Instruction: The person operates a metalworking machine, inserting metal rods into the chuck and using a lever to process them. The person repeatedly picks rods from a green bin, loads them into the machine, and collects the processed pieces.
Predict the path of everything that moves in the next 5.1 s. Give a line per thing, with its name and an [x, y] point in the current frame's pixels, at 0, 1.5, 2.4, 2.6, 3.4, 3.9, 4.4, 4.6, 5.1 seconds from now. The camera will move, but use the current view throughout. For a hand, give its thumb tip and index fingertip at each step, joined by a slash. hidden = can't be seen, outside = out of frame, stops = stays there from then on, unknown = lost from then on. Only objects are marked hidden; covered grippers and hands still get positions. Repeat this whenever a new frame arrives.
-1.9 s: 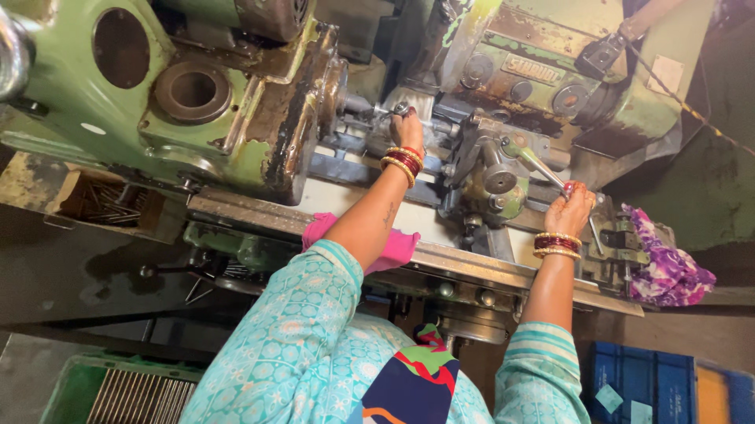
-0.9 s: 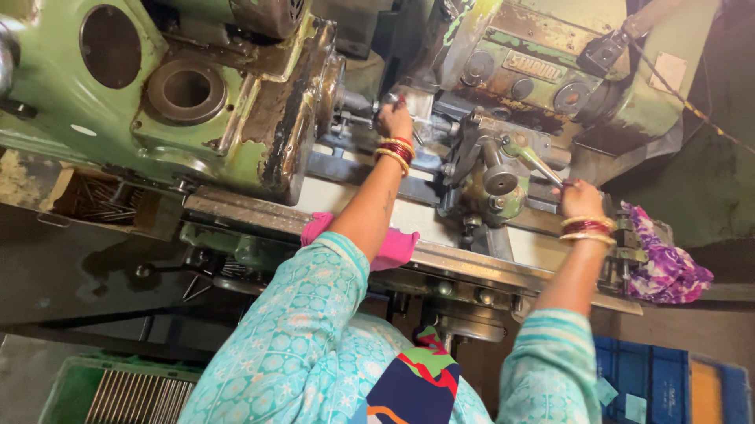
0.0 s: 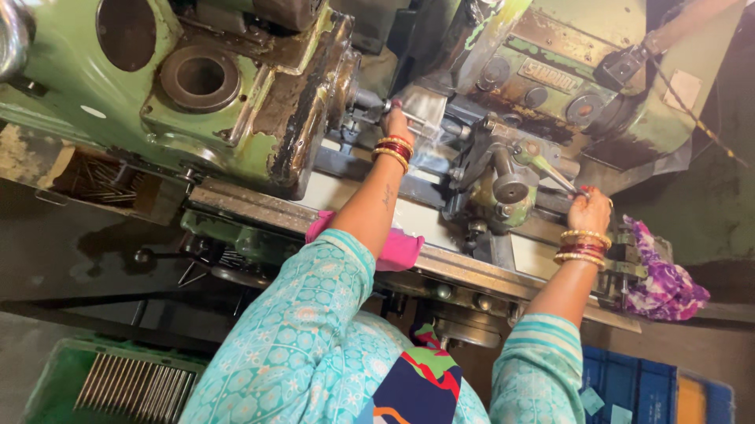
tailstock lever with black knob: [554, 175] [540, 199] stops
steel rod: [418, 134] [319, 177] [239, 333] [234, 326] [234, 335] hidden hidden hidden hidden
steel rod: hidden hidden hidden hidden hidden hidden hidden [248, 404] [230, 327]
small metal driving dog clamp: hidden hidden [272, 313] [271, 320] [390, 267] [455, 288] [435, 282] [435, 287] [310, 294]
left hand: [396, 94]/[401, 101] [327, 179]/[315, 162] [274, 319]/[265, 304] [274, 322]/[267, 307] [244, 331]/[243, 320] [191, 349]/[193, 344] [247, 405]/[249, 404] [245, 408]/[249, 397] [229, 338]/[224, 317]
right hand: [582, 192]/[585, 186] [491, 309]/[500, 309] [294, 298]/[294, 307] [287, 308]/[289, 316] [405, 279]/[407, 274] [468, 297]/[466, 295] [452, 293]/[451, 291] [450, 294]/[451, 294] [329, 300]/[326, 305]

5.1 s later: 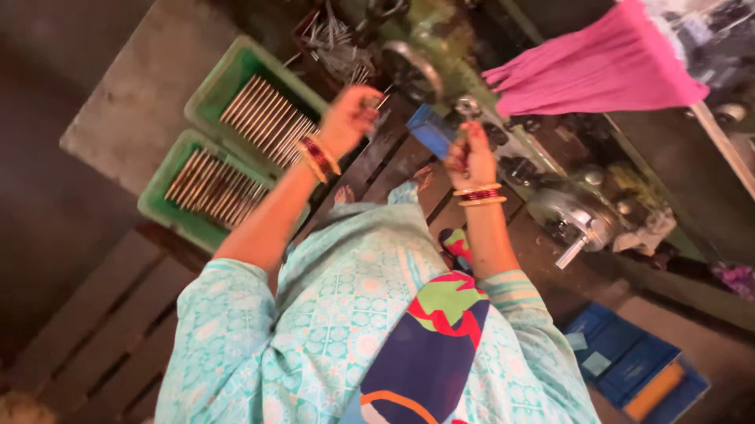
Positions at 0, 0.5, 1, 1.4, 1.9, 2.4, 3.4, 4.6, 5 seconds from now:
steel rod: [373, 107] [413, 138] [408, 99] [401, 100] [357, 90] [351, 100] [347, 102] [352, 108] [355, 116]
small metal driving dog clamp: [468, 108] [441, 105] [433, 119] [432, 123] [390, 95] [383, 105] [377, 104] [381, 112] [366, 118]
left hand: [364, 119]/[374, 91] [445, 105]/[446, 94] [455, 134]/[442, 121] [449, 131]/[425, 118] [398, 100]/[385, 92] [392, 107]/[380, 100] [386, 107]/[375, 102] [388, 118]/[377, 111] [383, 122]/[363, 118]
right hand: [478, 126]/[469, 130] [460, 111]/[455, 111] [448, 125]/[438, 147] [464, 119]/[451, 130] [246, 172]/[213, 172] [196, 240]/[171, 221] [239, 235]/[238, 232] [252, 191]/[224, 176] [513, 140]/[508, 135]

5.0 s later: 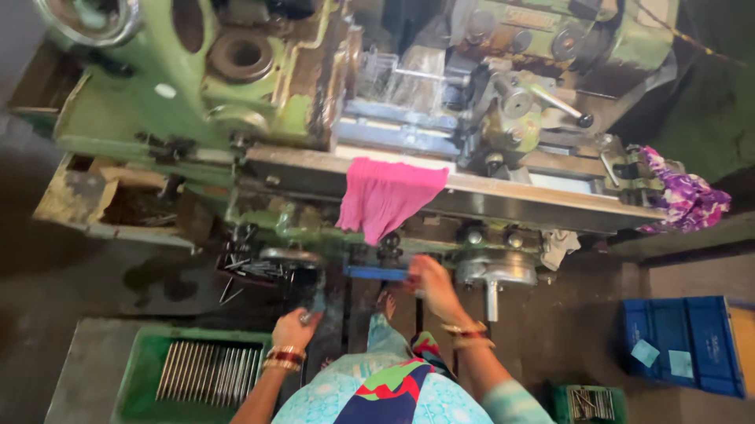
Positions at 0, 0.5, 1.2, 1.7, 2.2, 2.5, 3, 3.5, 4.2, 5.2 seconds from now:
tailstock lever with black knob: [554, 102] [554, 102] [571, 91] stops
steel rod: [418, 74] [418, 74] [418, 74] [418, 74] [418, 74] [418, 74] [418, 74] [418, 74] [418, 74] [435, 85]
steel rod: [297, 323] [475, 85] [437, 52] [441, 50] [440, 51] [439, 51] [438, 51] [438, 52] [440, 49] [424, 63]
small metal driving dog clamp: [307, 318] [468, 107] [439, 57] [442, 51] [442, 50] [441, 50] [440, 50] [439, 50] [444, 46] [414, 60]
small metal driving dog clamp: [393, 67] [393, 67] [393, 67] [393, 67] [393, 67] [393, 67] [393, 67] [393, 67] [393, 67] [405, 86]
left hand: [321, 313]/[306, 319] [449, 135]/[424, 137] [429, 68]/[431, 80] [434, 66]/[437, 76] [438, 65]/[435, 70] [438, 64]/[437, 72] [438, 66]/[436, 73] [439, 65]/[438, 72] [445, 64]/[441, 73] [412, 60]/[414, 75]
right hand: [418, 270]/[412, 269] [595, 151]/[597, 150] [591, 113]/[597, 101] [586, 119]/[590, 108] [590, 116]/[593, 106] [592, 118]/[593, 107] [592, 118]/[593, 108] [592, 120]/[594, 109] [596, 118]/[598, 109] [595, 113]/[593, 107]

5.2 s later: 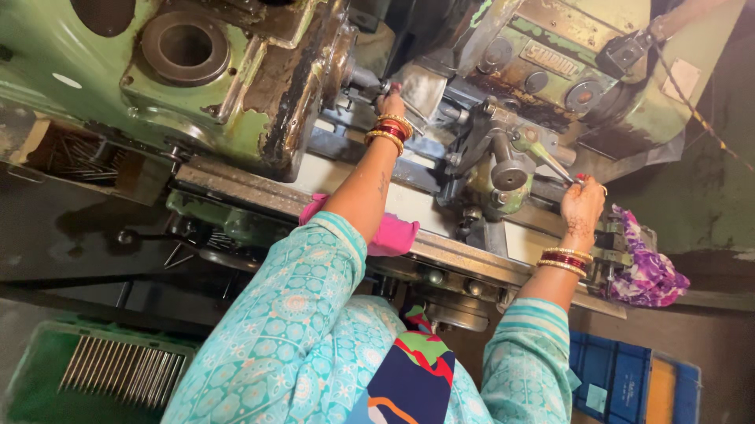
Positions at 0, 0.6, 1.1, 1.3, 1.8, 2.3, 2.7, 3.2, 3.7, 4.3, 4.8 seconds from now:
steel rod: [413, 113] [412, 115] [411, 112] [411, 109] [406, 113] [428, 128] [273, 164] [221, 367] outside [203, 417] [162, 366]
steel rod: [396, 98] [415, 99] [417, 101] [420, 98] [424, 102] [424, 101] [424, 101] hidden hidden hidden hidden
small metal driving dog clamp: [381, 104] hidden hidden hidden hidden hidden hidden [245, 336] [176, 410] [280, 329] [374, 335]
left hand: [396, 74]/[397, 89] [396, 76]/[404, 89] [389, 74]/[396, 80] [390, 73]/[398, 81] [401, 76]/[403, 84] [429, 142]/[424, 131] [268, 160]/[257, 143] [264, 313]/[253, 298] [223, 359]/[219, 349] [284, 361]/[272, 345] [202, 347]/[208, 332]
right hand: [577, 187]/[578, 179] [571, 186]/[573, 183] [556, 201]/[560, 195] [556, 201]/[548, 198] [630, 234]/[634, 216] [550, 309]/[553, 311] [462, 301]/[475, 293] [286, 294]/[282, 298] [241, 356]/[234, 362] [346, 295]/[348, 291] [425, 319]/[421, 317]

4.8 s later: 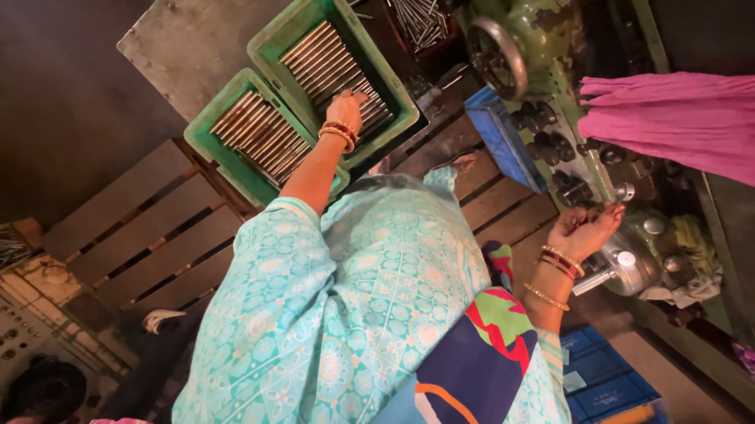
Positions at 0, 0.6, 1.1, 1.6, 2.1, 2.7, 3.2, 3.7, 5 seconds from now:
steel rod: hidden hidden [288, 175] [256, 64] [486, 119] [478, 121] [482, 107] [500, 105] [418, 122]
small metal driving dog clamp: [624, 192] [655, 184] [617, 153] [553, 113] [500, 112] [508, 128] [483, 149] [495, 147] [436, 137]
left hand: [354, 111]/[365, 99] [309, 167]/[310, 161] [296, 170]/[304, 156] [278, 62]/[276, 47] [496, 124]/[508, 106] [500, 140]/[508, 124] [506, 159]/[501, 144] [512, 166]/[511, 137] [456, 151]/[428, 135]
right hand: [627, 210]/[613, 206] [653, 194]/[636, 191] [611, 162]/[598, 176] [553, 124]/[550, 128] [502, 129]/[487, 139] [510, 123]/[497, 143] [480, 136]/[480, 166] [493, 148]/[491, 151] [523, 163]/[523, 167]

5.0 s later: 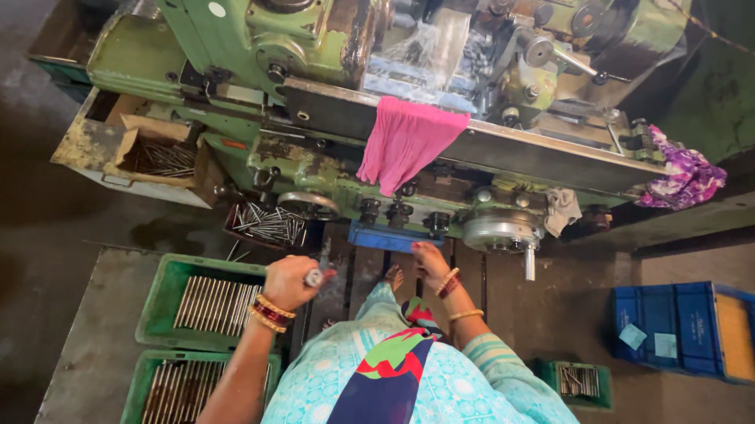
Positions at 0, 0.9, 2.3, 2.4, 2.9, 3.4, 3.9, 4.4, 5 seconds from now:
steel rod: [295, 278] [322, 229] [436, 45] stops
small metal driving dog clamp: [314, 278] [349, 230] [440, 43] stops
left hand: [333, 276]/[309, 280] [364, 227]/[346, 232] [450, 38]/[446, 49] [450, 36]/[449, 45] [450, 34]/[451, 44] [449, 34]/[448, 41] [447, 38]/[442, 48] [453, 34]/[448, 39] [450, 36]/[448, 46]
right hand: [412, 247]/[414, 249] [443, 257]/[443, 252] [591, 100]/[594, 86] stops

